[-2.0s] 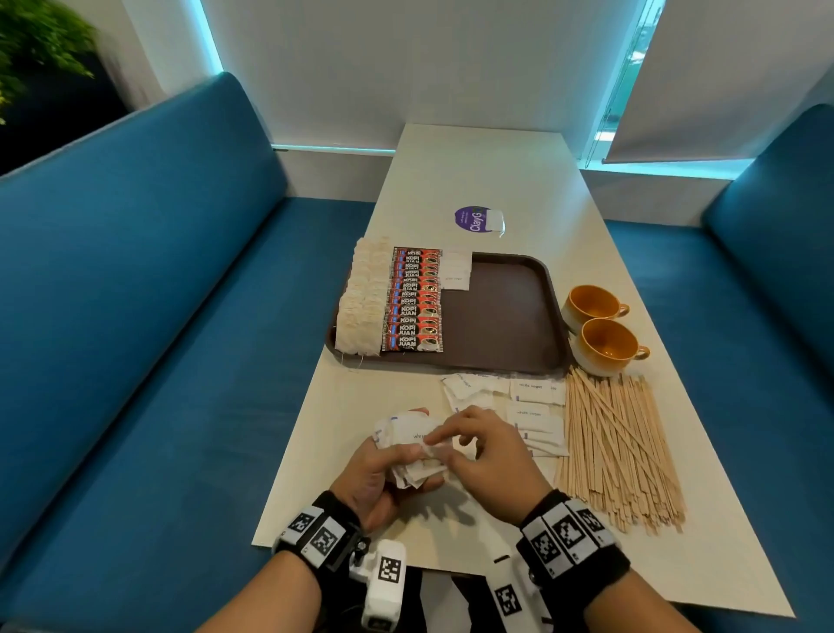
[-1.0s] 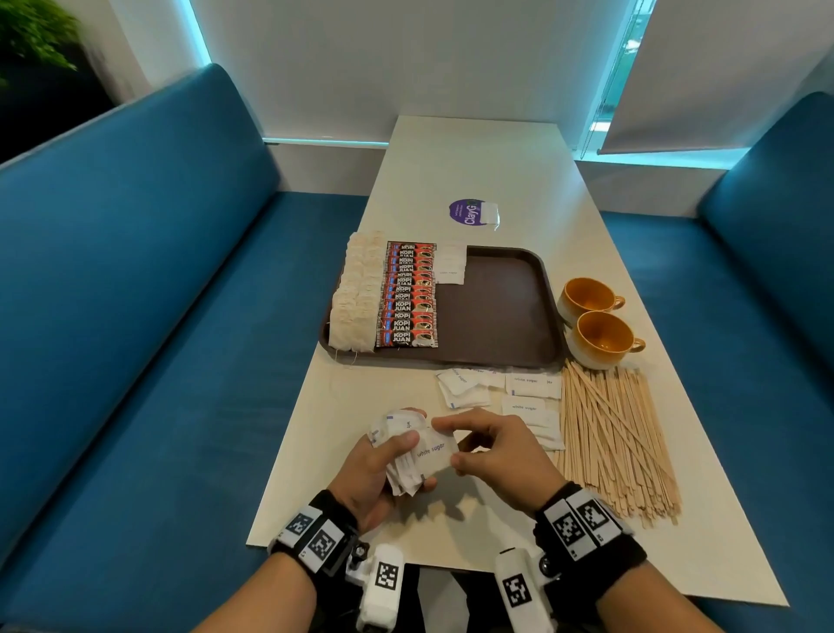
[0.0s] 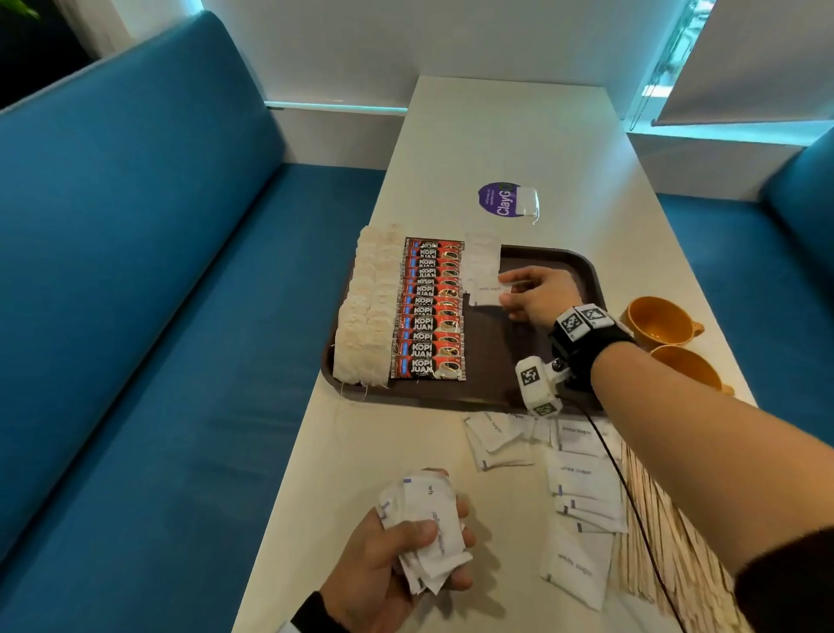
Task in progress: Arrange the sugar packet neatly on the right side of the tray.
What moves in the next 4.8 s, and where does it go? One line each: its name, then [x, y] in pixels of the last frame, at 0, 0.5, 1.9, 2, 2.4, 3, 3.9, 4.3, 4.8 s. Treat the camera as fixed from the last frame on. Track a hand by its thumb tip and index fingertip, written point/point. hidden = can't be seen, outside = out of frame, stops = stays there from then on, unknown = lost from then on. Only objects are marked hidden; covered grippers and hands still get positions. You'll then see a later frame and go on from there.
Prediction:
bunch of white sugar packets: [425, 527] [423, 523] [417, 561] [414, 564] [414, 557] [412, 561] [411, 549] [412, 551] [409, 543]
white sugar packet: [486, 291] [479, 290] [487, 311] stops
white sugar packet: hidden hidden [457, 535] [468, 505] [435, 530] [438, 533] [443, 531] [443, 528] [473, 481]
left hand: [445, 548]/[462, 491] [447, 547]/[462, 492] [444, 567]/[438, 488] [444, 570]/[437, 497] [434, 538]/[437, 489] [435, 544]/[435, 491] [448, 565]/[437, 501] [434, 535]/[435, 493] [420, 529]/[428, 489]
right hand: [501, 302]/[499, 285] [485, 296]/[482, 286] [482, 541]/[474, 517] [497, 515]/[487, 493] [443, 563]/[429, 557] [470, 549]/[468, 532] [496, 527]/[478, 509] [470, 550]/[466, 530] [494, 502]/[489, 464]

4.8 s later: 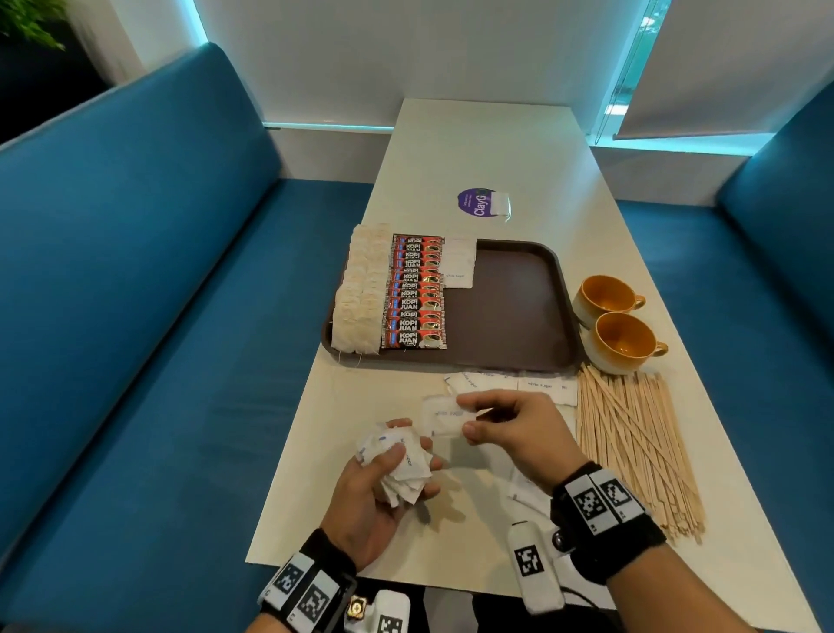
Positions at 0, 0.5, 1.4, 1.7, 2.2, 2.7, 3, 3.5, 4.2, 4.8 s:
bunch of white sugar packets: [397, 463] [372, 408] [373, 409] [385, 419] [409, 489] [404, 495] [403, 494] [399, 488] [399, 471] [401, 474]
white sugar packet: [450, 415] [462, 273] [459, 277] [460, 282] [460, 282] [460, 282] [460, 282] [460, 282] [460, 282] hidden
white sugar packet: hidden hidden [388, 401] [403, 407] [453, 457] [439, 478] [441, 483] [449, 471] [470, 327] [460, 286]
left hand: [406, 447]/[413, 426] [391, 407]/[389, 385] [394, 413]/[396, 388] [409, 415]/[404, 401] [426, 450]/[437, 456] [437, 498]/[431, 468] [428, 479]/[424, 465] [438, 493]/[424, 464] [413, 497]/[424, 445] [422, 498]/[420, 483]
right hand: [467, 430]/[462, 401] [475, 286]/[473, 268] [475, 278]/[472, 268] [450, 369]/[447, 359] [458, 466]/[453, 452] [451, 463]/[464, 447] [457, 491]/[452, 473] [468, 502]/[462, 460] [485, 352]/[483, 326] [470, 298]/[464, 281]

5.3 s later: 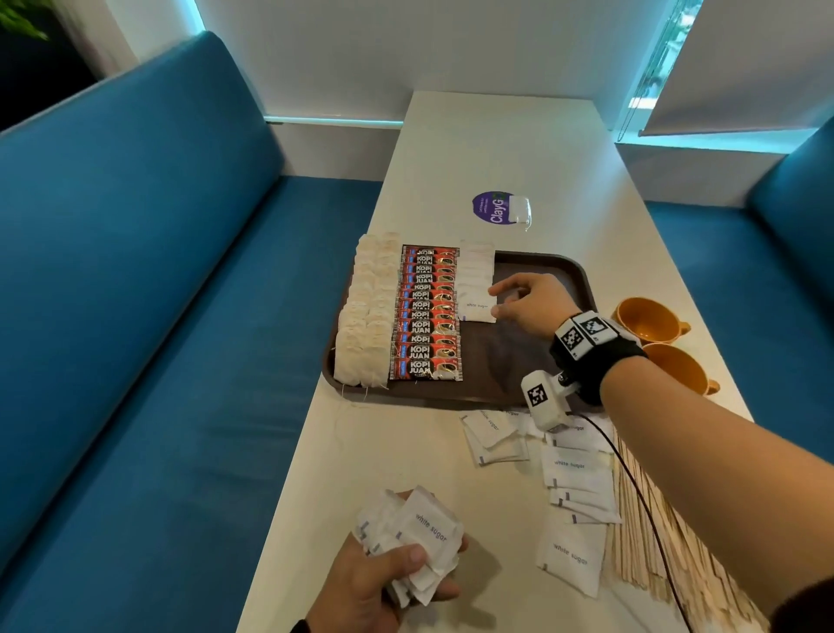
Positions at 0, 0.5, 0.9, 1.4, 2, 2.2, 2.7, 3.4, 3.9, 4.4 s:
bunch of white sugar packets: [409, 539] [416, 549] [407, 573] [406, 572] [401, 590] [414, 570] [418, 549] [418, 541] [415, 555] [411, 556]
white sugar packet: [430, 527] [440, 530] [464, 557] [469, 568] [468, 590] [480, 536] [501, 329] [476, 318] [481, 330] [481, 330]
left hand: [430, 571]/[442, 514] [444, 562]/[444, 513] [457, 579]/[438, 527] [454, 589]/[439, 543] [447, 574]/[436, 555] [419, 548]/[435, 513] [444, 566]/[444, 501] [442, 560]/[447, 507] [441, 562]/[439, 528] [447, 561]/[441, 530]
right hand: [493, 311]/[492, 296] [463, 525]/[467, 494] [489, 545]/[485, 535] [491, 538]/[499, 536] [486, 606]/[479, 562] [500, 562]/[497, 527] [514, 343]/[513, 324] [480, 323]/[483, 312] [476, 429]/[476, 428] [477, 550]/[475, 525]

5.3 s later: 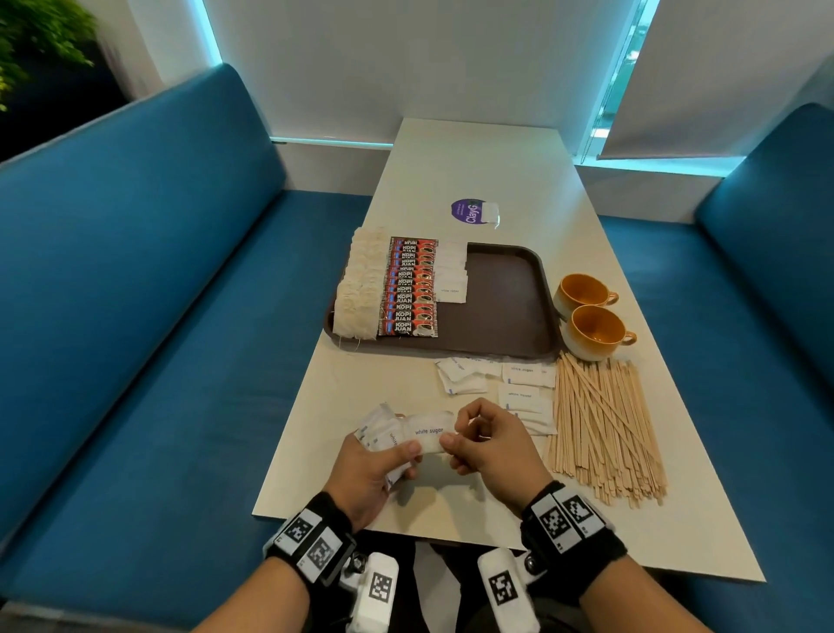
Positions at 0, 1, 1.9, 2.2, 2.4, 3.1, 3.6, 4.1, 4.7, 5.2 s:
white sugar packet: [429, 432] [428, 452] [452, 295] stops
white sugar packet: hidden hidden [409, 435] [409, 434] [410, 434] [419, 426] [429, 437] [431, 435] [435, 459] [429, 454]
left hand: [420, 447]/[415, 424] [410, 423]/[410, 428] [414, 439]/[420, 420] [413, 441]/[419, 419] [415, 444]/[419, 422] [419, 440]/[418, 412] [411, 435]/[410, 427] [426, 455]/[412, 429] [430, 455]/[418, 432] [412, 435]/[409, 429]
right hand: [446, 438]/[459, 432] [442, 461]/[437, 435] [459, 302]/[458, 291] [453, 303]/[453, 295] [456, 296]/[457, 290] [432, 413]/[432, 397] [445, 444]/[449, 440] [448, 454]/[452, 436] [445, 446]/[441, 425] [447, 466]/[442, 441]

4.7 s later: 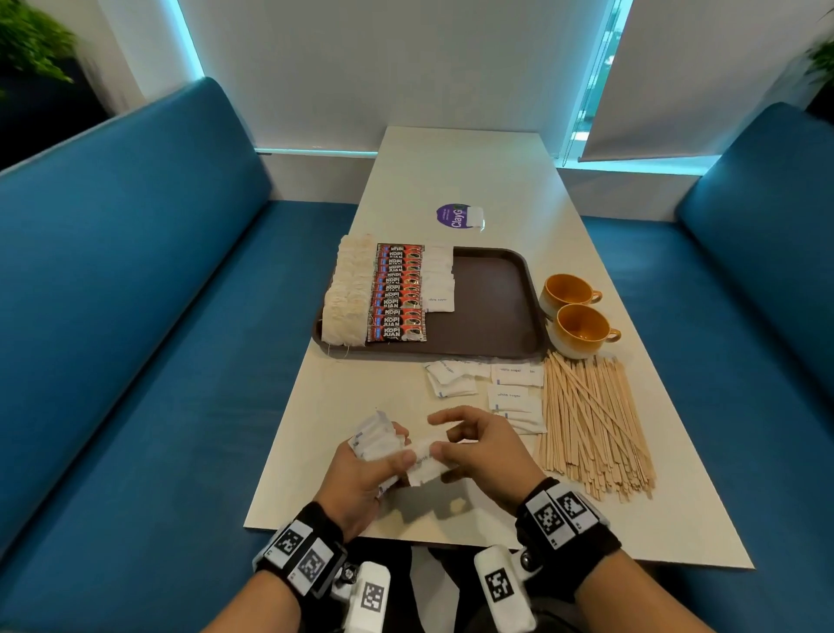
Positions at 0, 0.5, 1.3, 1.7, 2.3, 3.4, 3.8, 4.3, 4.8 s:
white sugar packet: [426, 462] [420, 458] [441, 340] [438, 302] [439, 304] [439, 304] [439, 304] [439, 304] hidden
white sugar packet: hidden hidden hidden [397, 439] [400, 439] [423, 437] [425, 440] [431, 416] [448, 304]
left hand: [420, 458]/[408, 436] [402, 439]/[399, 434] [394, 442]/[406, 414] [404, 448]/[413, 423] [405, 443]/[408, 422] [416, 451]/[411, 430] [421, 448]/[415, 436] [392, 409]/[406, 425] [407, 449]/[414, 421]
right hand: [435, 449]/[431, 428] [438, 469]/[432, 444] [454, 356]/[454, 334] [449, 308]/[447, 295] [439, 315]/[439, 308] [448, 444]/[438, 425] [447, 456]/[440, 429] [445, 433]/[443, 415] [460, 314]/[458, 303]

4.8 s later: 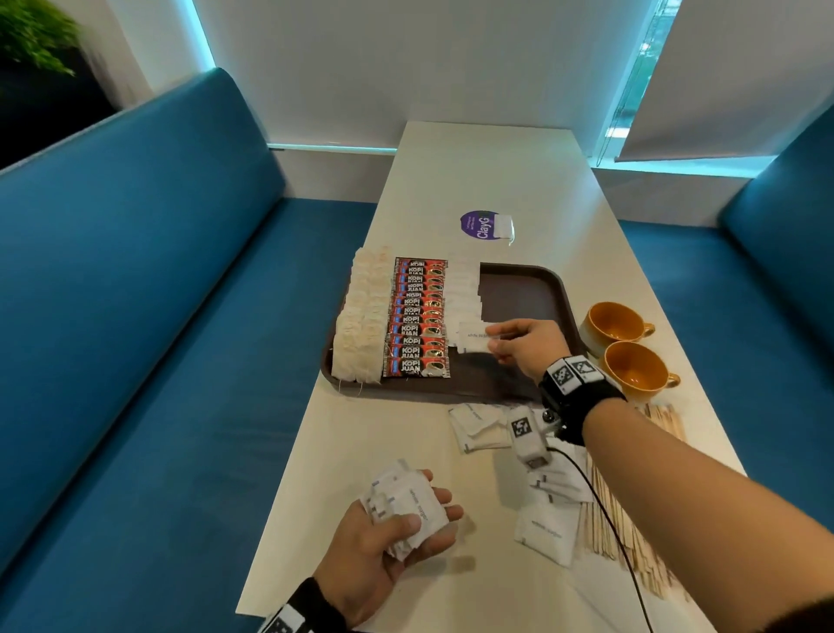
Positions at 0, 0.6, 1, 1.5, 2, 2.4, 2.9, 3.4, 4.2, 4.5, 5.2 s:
bunch of white sugar packets: [405, 505] [405, 505] [407, 510] [404, 510] [399, 523] [398, 525] [390, 518] [399, 514] [409, 505] [410, 506] [398, 511]
white sugar packet: [420, 506] [422, 502] [429, 505] [443, 503] [446, 525] [443, 515] [451, 536] [466, 476] [467, 354] [465, 355] [472, 369]
left hand: [430, 534]/[436, 486] [429, 527]/[435, 483] [437, 524]/[431, 482] [429, 513]/[433, 487] [438, 532]/[444, 502] [429, 518]/[436, 496] [429, 509]/[425, 502] [413, 483]/[422, 482] [432, 522]/[437, 487] [431, 520]/[433, 485] [427, 515]/[431, 492]
right hand: [489, 347]/[487, 336] [478, 339]/[477, 339] [463, 424]/[460, 421] [460, 508]/[463, 503] [466, 505]/[457, 494] [466, 509]/[462, 505] [469, 547]/[455, 503] [486, 493]/[480, 462] [478, 359]/[475, 350] [472, 356]/[471, 350] [467, 501]/[474, 484]

